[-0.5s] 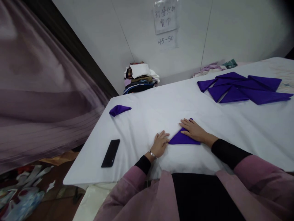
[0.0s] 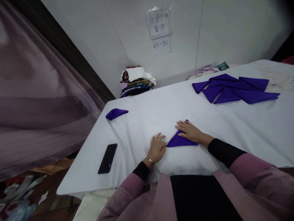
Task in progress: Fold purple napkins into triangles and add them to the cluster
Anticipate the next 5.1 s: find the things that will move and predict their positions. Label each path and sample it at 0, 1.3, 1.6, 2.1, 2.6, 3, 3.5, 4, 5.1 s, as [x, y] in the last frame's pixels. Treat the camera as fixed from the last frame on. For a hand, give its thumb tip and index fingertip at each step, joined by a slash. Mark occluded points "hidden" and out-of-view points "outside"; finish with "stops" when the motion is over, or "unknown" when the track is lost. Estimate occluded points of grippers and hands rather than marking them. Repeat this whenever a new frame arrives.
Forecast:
purple napkin: [181, 139] [185, 138] [186, 136] [186, 134] [186, 132] [186, 133] [182, 117] [181, 131] [179, 132]
left hand: [162, 148]/[168, 147] [191, 142]/[179, 128] [190, 143]/[179, 129] [190, 143]/[179, 129] [190, 142]/[179, 129] [188, 142]/[178, 129] [170, 123]/[172, 121] [169, 138]/[173, 133] [158, 134]/[162, 134]

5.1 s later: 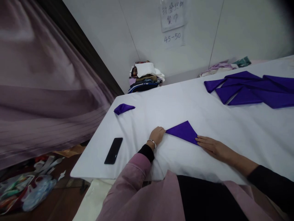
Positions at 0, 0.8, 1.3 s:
purple napkin: [185, 132] [187, 132] [175, 127]
left hand: [163, 132]/[167, 133] [189, 138]/[187, 127] [186, 138]/[188, 126]
right hand: [203, 147]/[195, 143] [201, 155]/[193, 140] [174, 136]/[176, 122]

